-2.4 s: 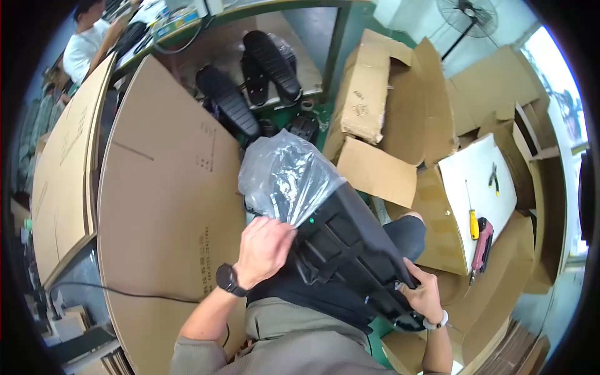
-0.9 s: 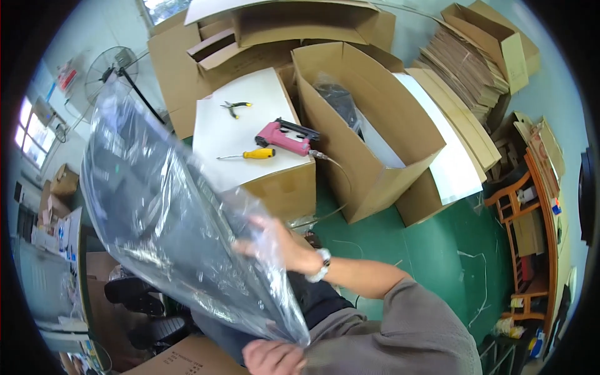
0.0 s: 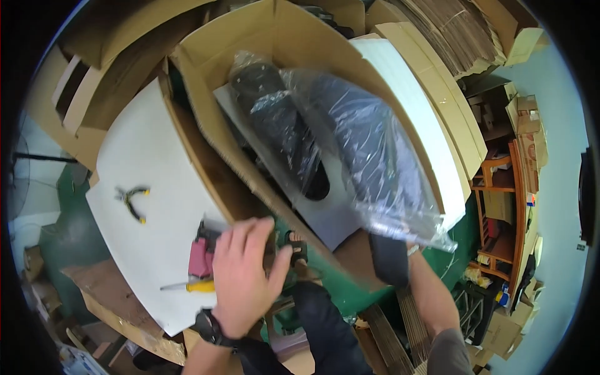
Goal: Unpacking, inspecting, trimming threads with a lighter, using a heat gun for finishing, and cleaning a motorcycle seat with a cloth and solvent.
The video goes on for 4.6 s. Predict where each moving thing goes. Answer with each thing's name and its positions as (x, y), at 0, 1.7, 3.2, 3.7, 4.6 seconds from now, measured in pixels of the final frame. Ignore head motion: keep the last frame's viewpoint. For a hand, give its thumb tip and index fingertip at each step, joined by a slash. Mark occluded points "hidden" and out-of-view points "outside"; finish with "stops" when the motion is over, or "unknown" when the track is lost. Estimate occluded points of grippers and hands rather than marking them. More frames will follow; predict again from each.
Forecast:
black motorcycle seat: (370, 159) (308, 102) hidden hidden hidden
clear plastic bag: (373, 159) (309, 105) hidden hidden hidden
black ribbed motorcycle seat: hidden hidden (168, 276) (169, 273) (141, 336)
clear plastic bag: hidden hidden (175, 294) (175, 290) (139, 343)
worn cardboard box with taped flaps: hidden hidden (164, 324) (168, 318) (131, 337)
left hand: (282, 249)/(269, 225) (272, 117)/(263, 114) outside outside (181, 360)/(171, 355)
right hand: (397, 168)/(380, 171) (358, 165)/(363, 165) (191, 294)/(194, 282) (187, 282)/(186, 271) (153, 345)/(139, 333)

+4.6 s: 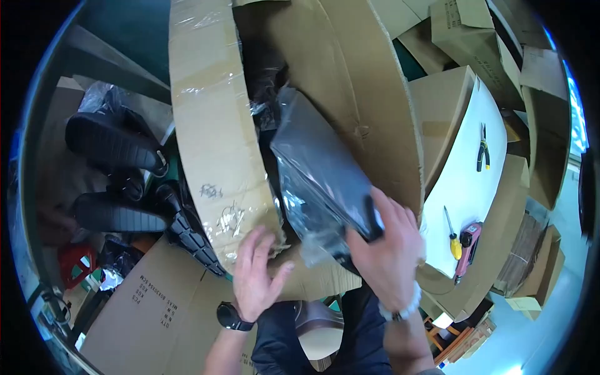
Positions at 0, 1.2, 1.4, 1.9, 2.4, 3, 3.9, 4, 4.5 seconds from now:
black ribbed motorcycle seat: (323, 173) (326, 354) (316, 374) outside (295, 370) (403, 260) (380, 345) (362, 351) (334, 361)
clear plastic bag: (317, 178) (308, 293) (294, 320) (285, 358) (271, 331) (194, 300) (343, 265) stops
worn cardboard box with taped flaps: (291, 141) outside stops
left hand: (295, 266)/(279, 238) (261, 374)/(268, 354) outside outside outside (180, 359)/(158, 349) outside outside outside
right hand: (364, 227)/(383, 190) (391, 347)/(393, 330) (387, 354)/(389, 338) outside/(379, 364) (395, 328)/(391, 315) (432, 308)/(428, 300) (417, 318)/(412, 313) (417, 321)/(412, 313) (415, 325)/(410, 315)

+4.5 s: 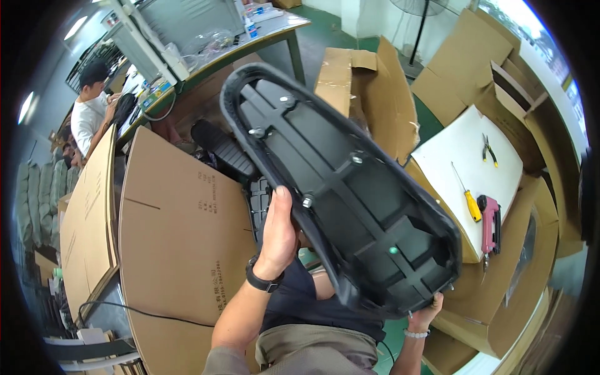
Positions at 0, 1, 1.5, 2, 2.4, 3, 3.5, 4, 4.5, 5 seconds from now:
black ribbed motorcycle seat: (347, 192) (283, 254) (268, 264) (264, 269) (262, 272) (259, 266) (263, 272) (263, 276) (258, 270) (252, 267)
strip of white tape: hidden (377, 299) (377, 299) (377, 299) (377, 299) (377, 299) (377, 299) (386, 304) (385, 290) (381, 283)
left hand: (277, 186)/(300, 180) (200, 155)/(224, 143) (170, 186)/(180, 180) (161, 194)/(164, 187) (158, 193)/(160, 186) (158, 196)/(160, 187) (161, 190)/(161, 187) (165, 194)/(163, 193) (160, 192)/(169, 185) (174, 189)/(189, 184)
right hand: (436, 292)/(431, 277) (380, 285)/(403, 246) (391, 322)/(407, 281) (375, 323)/(387, 295) (372, 328)/(386, 295) (363, 325)/(365, 313) (356, 331)/(357, 329) (359, 325)/(371, 323) (367, 323)/(371, 317) (365, 309)/(373, 305)

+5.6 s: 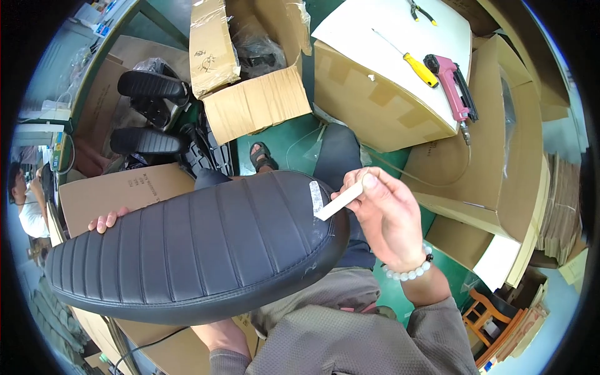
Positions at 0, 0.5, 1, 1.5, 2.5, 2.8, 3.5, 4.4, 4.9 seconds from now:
black ribbed motorcycle seat: (202, 248) (201, 251) (253, 225) (266, 203) (261, 198) (259, 195) hidden (245, 192) (243, 192)
strip of white tape: (333, 204) (439, 158) (401, 167) (352, 138) (330, 123) (326, 124) (307, 140) (299, 181) (300, 190)
left hand: (94, 233)/(90, 228) (87, 230)/(84, 233) (108, 238)/(113, 228) unknown
right hand: (373, 176)/(357, 182) (452, 162)/(441, 158) (404, 167)/(392, 164) (359, 141)/(347, 141) (339, 143)/(334, 143) (345, 142)/(340, 139) (327, 159)/(325, 152) (321, 213)/(311, 203) (325, 220)/(319, 207)

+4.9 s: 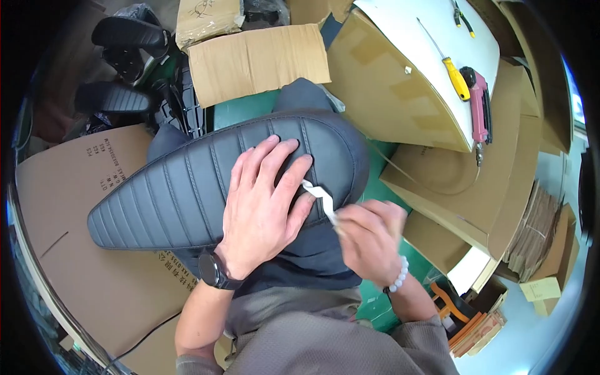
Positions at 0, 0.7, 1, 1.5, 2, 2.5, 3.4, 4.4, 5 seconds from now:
black ribbed motorcycle seat: (234, 183) (238, 180) (240, 179) (242, 179) (251, 176) (249, 180) (254, 180) (278, 174) (280, 172)
strip of white tape: (323, 199) (323, 231) (305, 233) (304, 234) (316, 244) (318, 219) (305, 210) (315, 262) (293, 236)
right hand: (340, 232)/(341, 222) (329, 242)/(328, 236) (325, 239)/(329, 236) (329, 237)/(331, 234) (320, 255)/(326, 255) (327, 244)/(335, 239) (318, 232)/(326, 227) (336, 261)/(339, 255) (334, 216)/(346, 206)

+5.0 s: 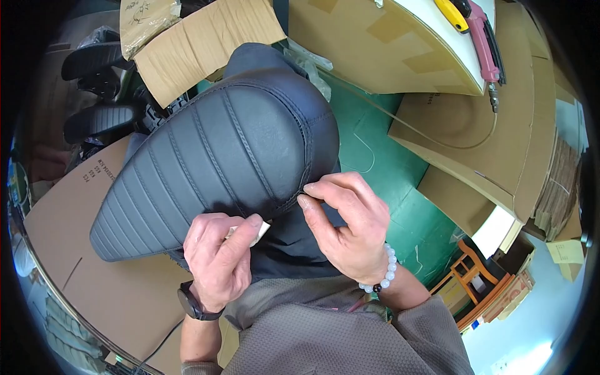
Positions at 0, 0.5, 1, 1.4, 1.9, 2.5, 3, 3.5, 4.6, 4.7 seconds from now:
strip of white tape: (257, 232) (263, 230) (295, 220) (298, 215) (290, 219) (279, 222) (315, 205) (347, 189) (388, 146) (380, 149)
left hand: (243, 239)/(254, 218) (252, 239)/(261, 219) (295, 231)/(286, 213) (293, 224)/(289, 207) (287, 229)/(283, 214) (260, 214)/(263, 199) (288, 270)/(270, 224) (293, 206)/(282, 192) (290, 200)/(286, 190) (290, 200)/(286, 190)
right hand: (302, 200)/(310, 188) (299, 202)/(311, 189) (303, 181)/(328, 174) (314, 177)/(328, 173) (310, 200)/(322, 181) (302, 199)/(309, 194) (288, 278)/(285, 259) (346, 199)/(358, 189) (380, 157)/(385, 145) (378, 157)/(381, 147)

